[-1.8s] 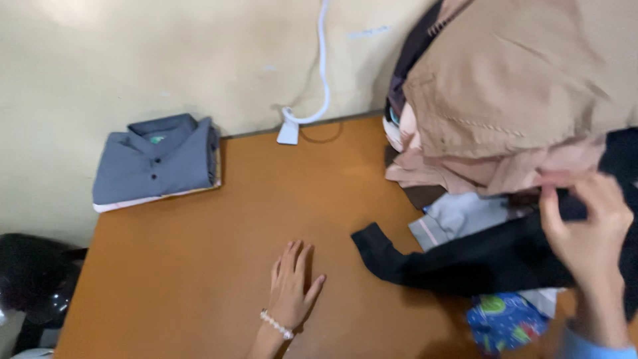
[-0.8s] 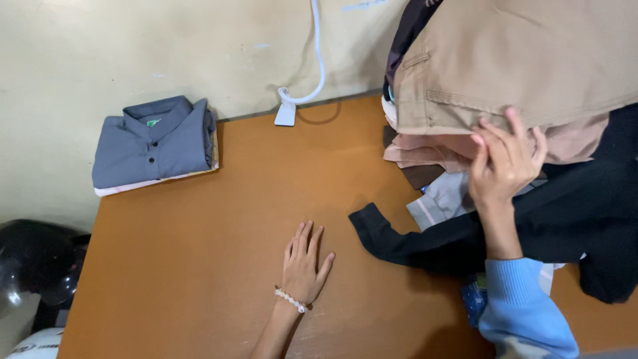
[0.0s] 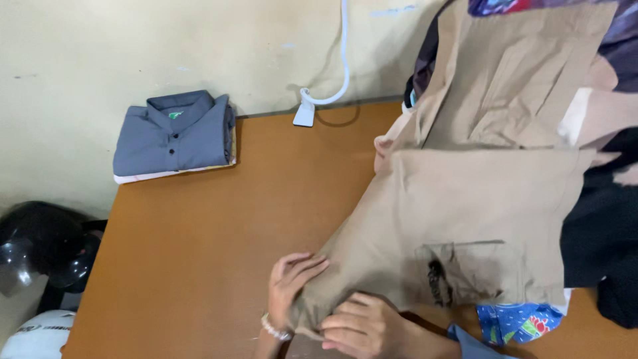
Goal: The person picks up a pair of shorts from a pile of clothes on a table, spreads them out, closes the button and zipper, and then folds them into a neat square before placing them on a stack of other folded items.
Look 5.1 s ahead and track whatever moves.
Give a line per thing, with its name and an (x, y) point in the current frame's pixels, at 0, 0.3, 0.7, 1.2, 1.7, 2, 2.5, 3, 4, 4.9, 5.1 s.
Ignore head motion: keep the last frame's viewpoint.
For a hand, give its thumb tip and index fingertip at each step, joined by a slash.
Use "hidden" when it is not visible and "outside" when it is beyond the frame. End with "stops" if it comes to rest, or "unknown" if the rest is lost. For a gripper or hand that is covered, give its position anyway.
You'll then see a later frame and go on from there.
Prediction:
khaki cargo shorts: (469, 189) (336, 238) (266, 270) (251, 267) (252, 258) (250, 250) (252, 256) (247, 251) (238, 304) (267, 251) (273, 251)
pink, cream and black knit sweater: (603, 184) (603, 184) (450, 211) (453, 203) (495, 198) (469, 216) (446, 219) stops
left hand: (319, 288)/(325, 259) (176, 297)/(186, 291) (147, 338)/(136, 332) (309, 335)/(290, 293) (344, 346)/(310, 280) (345, 317)/(311, 265) (184, 356)/(185, 352) (225, 344)/(213, 332) (168, 295)/(115, 296) (224, 280)/(206, 260) (228, 277)/(205, 258)
right hand: (327, 345)/(332, 332) (396, 255)/(400, 254) (393, 254)/(405, 215) (421, 225)/(431, 206) (504, 239)/(517, 211) (461, 249)/(484, 194) (348, 268)/(299, 254) (340, 240)/(308, 231) (306, 344)/(312, 336) (369, 236)/(367, 210) (371, 220)/(373, 220)

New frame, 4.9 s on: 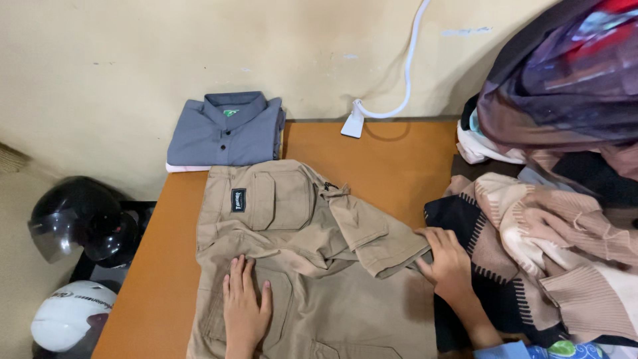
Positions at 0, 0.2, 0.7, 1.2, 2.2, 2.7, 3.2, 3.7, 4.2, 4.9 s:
khaki cargo shorts: (309, 259) (315, 260) (329, 273) (331, 278) (343, 273) (342, 279) (356, 291) (320, 230) (316, 291) (317, 294)
left hand: (266, 284)/(250, 261) (271, 282)/(249, 259) (278, 320)/(253, 285) (232, 291)/(222, 267) (244, 297)/(233, 281) (254, 303)/(240, 281) (231, 315)/(226, 294) (109, 266)/(97, 293) (177, 354)/(183, 329) (302, 244)/(296, 227)
right hand: (417, 258)/(418, 230) (422, 242)/(423, 241) (446, 211)/(461, 209) (407, 306)/(417, 281) (480, 278)/(487, 267) (442, 276)/(447, 268) (483, 269)/(488, 270) (518, 246)/(521, 239) (443, 352)/(419, 325) (418, 239)/(425, 233)

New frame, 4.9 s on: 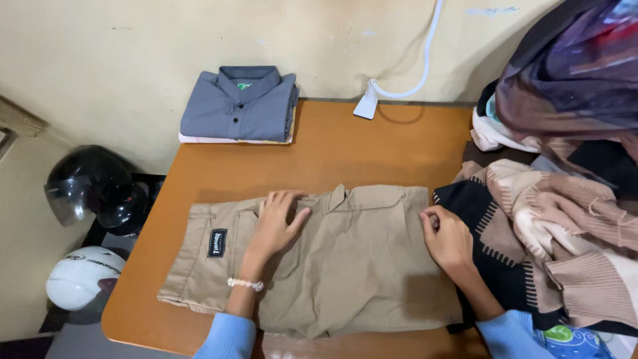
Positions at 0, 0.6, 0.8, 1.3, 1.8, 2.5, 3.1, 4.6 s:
left hand: (308, 212)/(303, 196) (306, 211)/(296, 201) (303, 214)/(293, 202) (296, 217)/(291, 213) (299, 223)/(287, 216) (311, 220)/(312, 206) (310, 228)/(311, 223) (344, 251)/(341, 235)
right hand: (422, 218)/(428, 213) (436, 233)/(443, 227) (431, 232)/(434, 223) (404, 220)/(414, 204) (416, 234)/(418, 231) (408, 233)/(412, 228) (385, 224)/(405, 202) (359, 243)/(367, 237)

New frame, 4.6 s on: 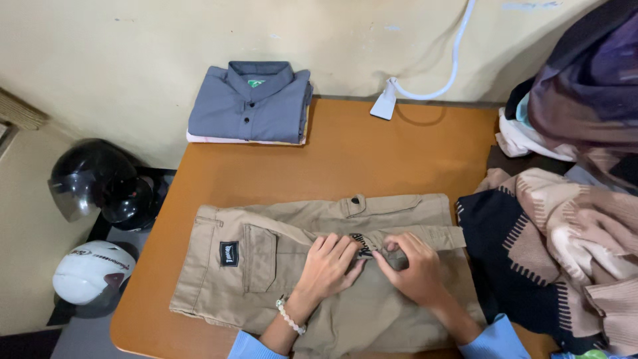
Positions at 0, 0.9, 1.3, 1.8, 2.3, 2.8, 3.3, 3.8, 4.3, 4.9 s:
left hand: (361, 262)/(359, 246) (354, 263)/(359, 236) (354, 252)/(352, 233) (345, 260)/(359, 250) (342, 258)/(354, 250) (371, 267)/(357, 252) (356, 249)/(353, 241) (340, 228)/(348, 227) (353, 237)/(350, 227) (350, 235)/(354, 230)
right hand: (378, 255)/(387, 250) (386, 256)/(389, 239) (396, 247)/(393, 240) (387, 255)/(377, 232) (379, 251)/(374, 238) (378, 257)/(362, 240) (375, 243)/(376, 229) (365, 244)/(368, 229) (364, 239)/(370, 234) (362, 241)/(363, 235)

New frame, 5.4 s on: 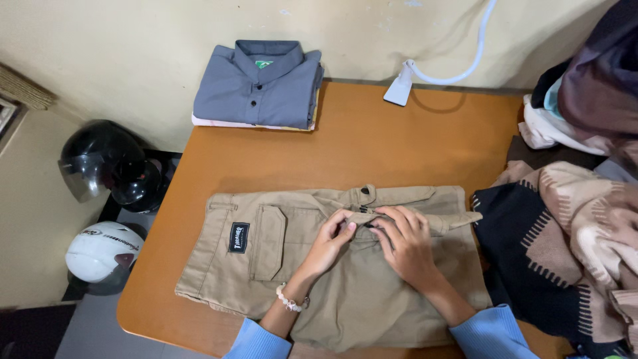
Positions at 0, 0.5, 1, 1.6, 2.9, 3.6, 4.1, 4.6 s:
left hand: (356, 223)/(361, 224) (360, 224)/(360, 220) (366, 238)/(369, 232) (366, 243)/(368, 239) (358, 235)/(358, 225) (370, 245)/(374, 236) (368, 236)/(371, 227) (368, 234)/(370, 229)
right hand: (374, 231)/(377, 222) (372, 231)/(374, 223) (376, 233)/(384, 233) (382, 238)/(387, 234) (375, 233)/(378, 228) (383, 234)/(387, 228) (382, 227)/(383, 220) (379, 221)/(381, 218)

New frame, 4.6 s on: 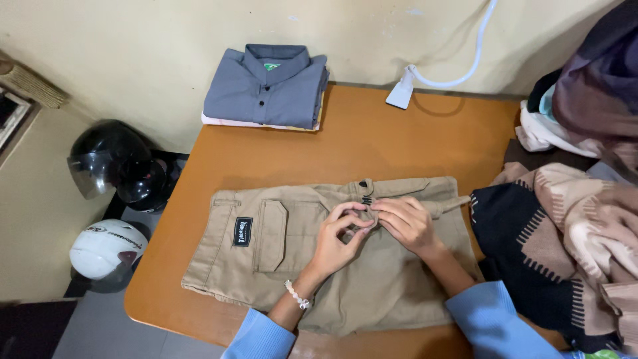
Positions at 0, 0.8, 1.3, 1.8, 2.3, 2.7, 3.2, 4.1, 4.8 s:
left hand: (367, 230)/(369, 225) (367, 222)/(370, 215) (363, 223)/(369, 216) (361, 221)/(368, 215) (361, 226)/(370, 217) (364, 222)/(367, 211) (360, 224)/(364, 199) (357, 213)/(357, 203) (354, 217)/(356, 202)
right hand: (378, 218)/(379, 214) (384, 212)/(373, 201) (382, 212)/(376, 198) (386, 208)/(375, 196) (387, 207)/(378, 199) (380, 214)/(372, 197) (379, 212)/(376, 201) stops

